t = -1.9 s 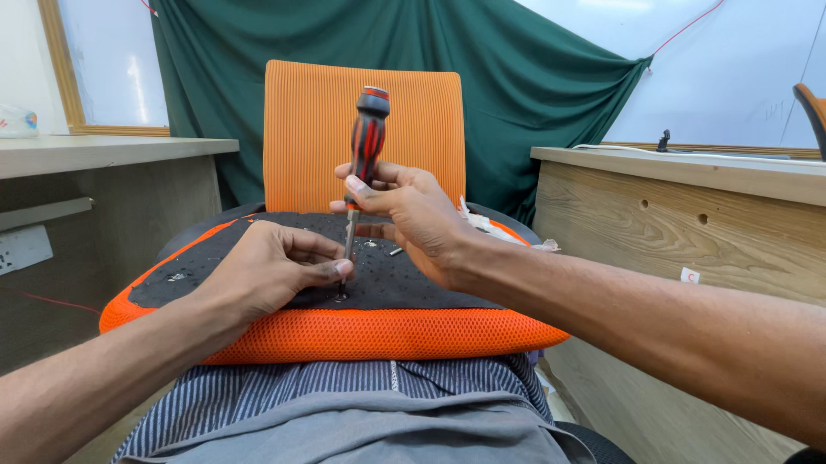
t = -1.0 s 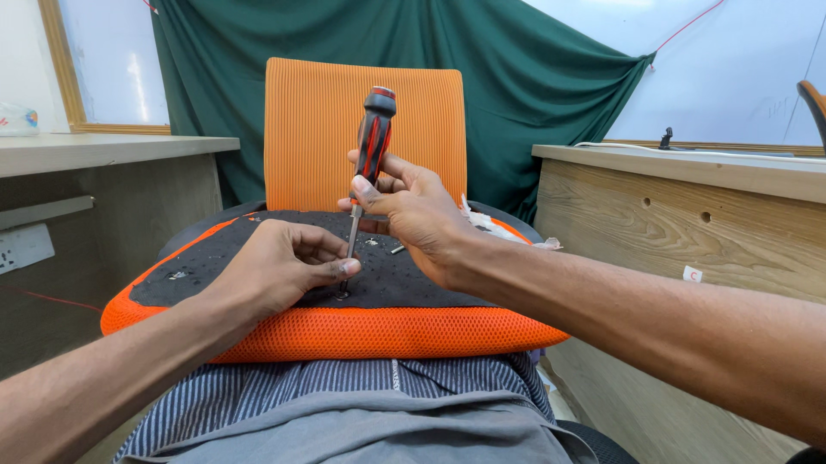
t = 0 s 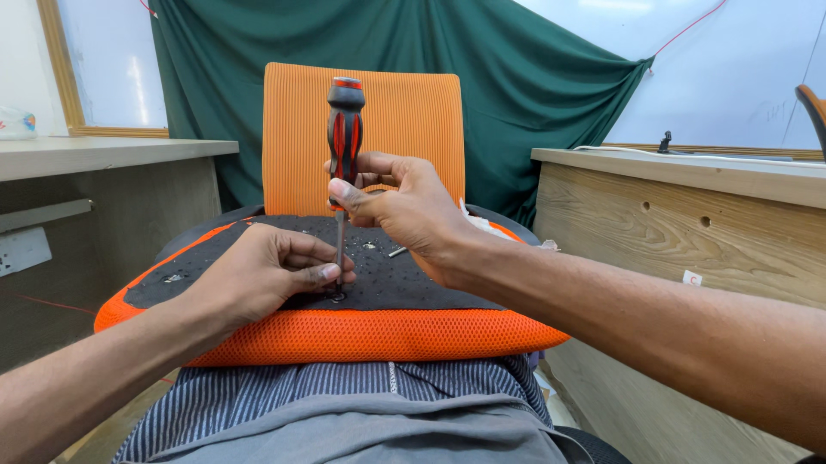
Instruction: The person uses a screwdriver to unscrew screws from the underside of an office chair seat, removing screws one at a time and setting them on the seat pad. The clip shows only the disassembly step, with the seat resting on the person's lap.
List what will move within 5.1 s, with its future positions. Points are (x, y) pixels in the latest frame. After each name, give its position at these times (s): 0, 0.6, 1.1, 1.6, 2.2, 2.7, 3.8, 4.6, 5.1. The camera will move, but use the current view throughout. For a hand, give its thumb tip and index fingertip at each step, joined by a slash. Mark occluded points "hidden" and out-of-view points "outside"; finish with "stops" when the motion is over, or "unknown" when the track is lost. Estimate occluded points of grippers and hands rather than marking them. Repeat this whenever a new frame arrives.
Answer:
left hand: (341, 269)/(348, 267) (345, 276)/(347, 283) (343, 276)/(356, 274) (348, 271)/(353, 275) (343, 272)/(342, 280) (349, 278)/(344, 280) (346, 246)/(362, 250) (344, 260)/(341, 254) (344, 263)/(347, 254)
right hand: (332, 187)/(326, 175) (339, 183)/(333, 178) (344, 176)/(332, 163) (342, 173)/(338, 162) (345, 164)/(337, 170) (342, 159)/(332, 164) (341, 180)/(338, 171) (339, 183)/(339, 178) (338, 184)/(343, 185)

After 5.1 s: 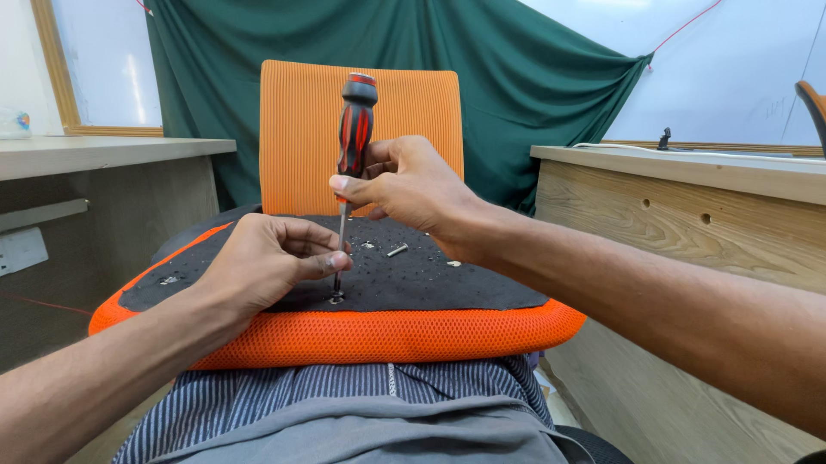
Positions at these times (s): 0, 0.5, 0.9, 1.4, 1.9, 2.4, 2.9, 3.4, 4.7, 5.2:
left hand: (342, 262)/(345, 253) (344, 255)/(352, 259) (344, 258)/(357, 248) (344, 254)/(358, 250) (345, 254)/(358, 250) (349, 264)/(339, 272) (350, 261)/(345, 266) (348, 264)/(354, 263) (346, 258)/(345, 260) (344, 257)/(351, 255)
right hand: (335, 182)/(340, 183) (336, 182)/(338, 180) (344, 183)/(334, 170) (341, 182)/(340, 171) (346, 170)/(343, 176) (339, 171)/(341, 169) (344, 173)/(345, 168) (343, 168)/(345, 175) (328, 181)/(329, 165) (340, 172)/(339, 167)

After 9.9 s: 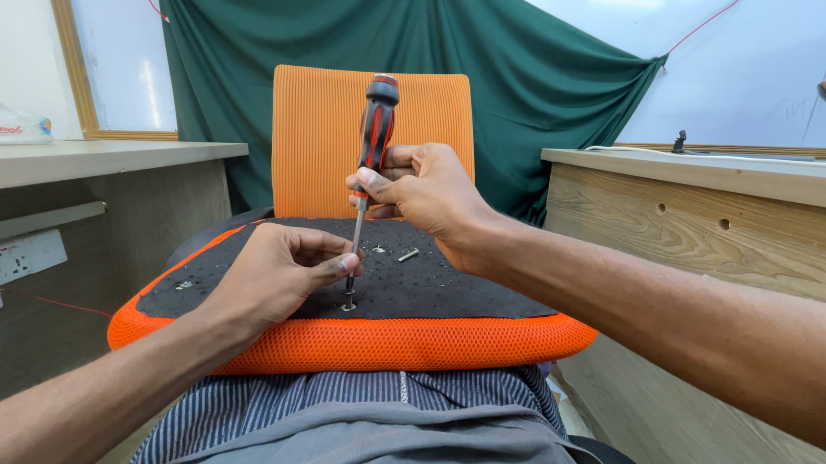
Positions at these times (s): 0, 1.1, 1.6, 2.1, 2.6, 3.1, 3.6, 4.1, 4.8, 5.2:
left hand: (352, 263)/(360, 259) (356, 254)/(370, 262) (368, 262)/(356, 273) (366, 260)/(378, 258) (367, 270)/(355, 275) (362, 273)/(354, 276) (359, 273)/(361, 272) (360, 259)/(369, 265) (361, 264)/(365, 268) (363, 268)/(364, 268)
right hand: (357, 174)/(353, 179) (361, 174)/(353, 177) (357, 173)/(352, 180) (360, 155)/(355, 177) (357, 160)/(354, 181) (354, 168)/(347, 178) (354, 168)/(345, 165) (353, 163)/(349, 170) (354, 173)/(352, 171) (350, 172)/(349, 170)

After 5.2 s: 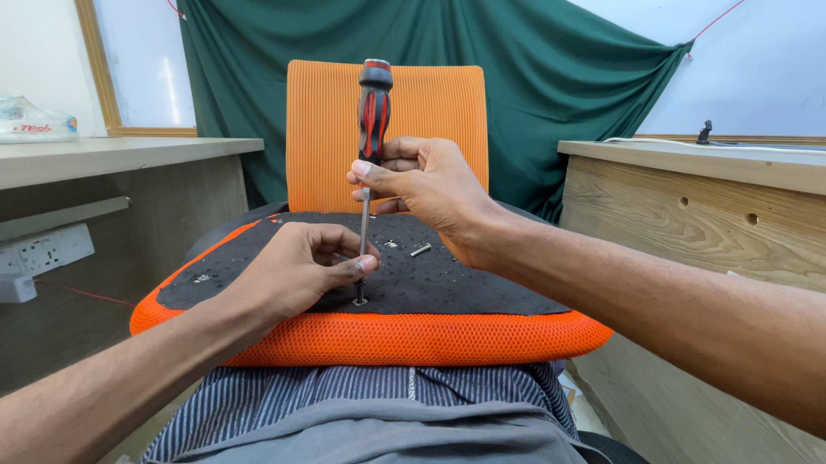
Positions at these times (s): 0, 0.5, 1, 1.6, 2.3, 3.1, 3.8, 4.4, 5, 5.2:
left hand: (372, 263)/(373, 263) (375, 271)/(363, 277) (371, 276)/(363, 278) (379, 273)/(375, 272) (372, 266)/(372, 269) (366, 253)/(378, 264) (365, 248)/(374, 272) (365, 252)/(376, 263) stops
right hand: (358, 166)/(357, 164) (354, 166)/(354, 162) (348, 168)/(350, 162) (356, 164)/(355, 159) (358, 162)/(358, 164) (365, 159)/(359, 160) (364, 160)/(350, 154) (365, 154)/(352, 153) (355, 150)/(341, 155) (347, 158)/(342, 160)

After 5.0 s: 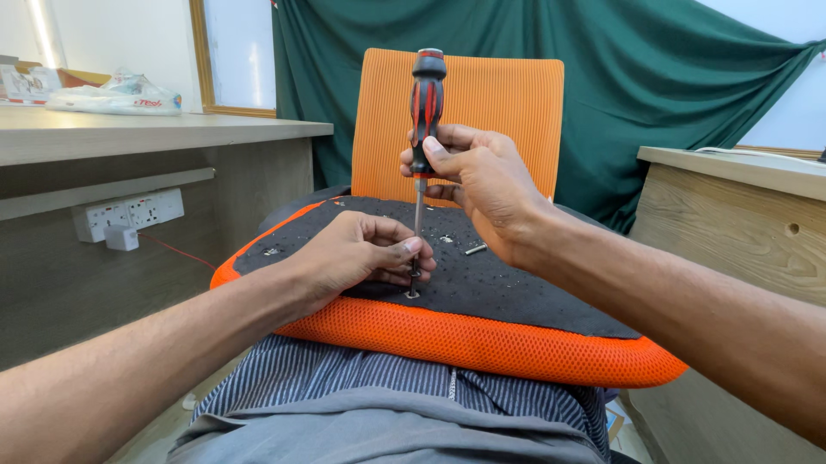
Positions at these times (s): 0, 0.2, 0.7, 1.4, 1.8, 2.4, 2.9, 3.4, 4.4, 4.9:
red and black screwdriver: (422, 157) (428, 154) (422, 155) (423, 154) (427, 156) (432, 156) (430, 152) (475, 160) (434, 146) (436, 142)
left hand: (419, 240)/(429, 256) (421, 242)/(428, 254) (425, 243)/(437, 251) (426, 257)/(421, 256) (423, 252)/(428, 256) (426, 244)/(434, 250) (431, 251)/(423, 255) (434, 251)/(439, 255) (429, 241)/(438, 245) (423, 236)/(432, 239)
right hand: (424, 139)/(409, 143) (414, 146)/(410, 148) (415, 151)/(410, 141) (417, 145)/(407, 150) (424, 140)/(413, 141) (436, 136)/(418, 145) (422, 147)/(416, 147) (457, 154)/(454, 149) (441, 148)/(425, 147) (437, 146)/(423, 152)

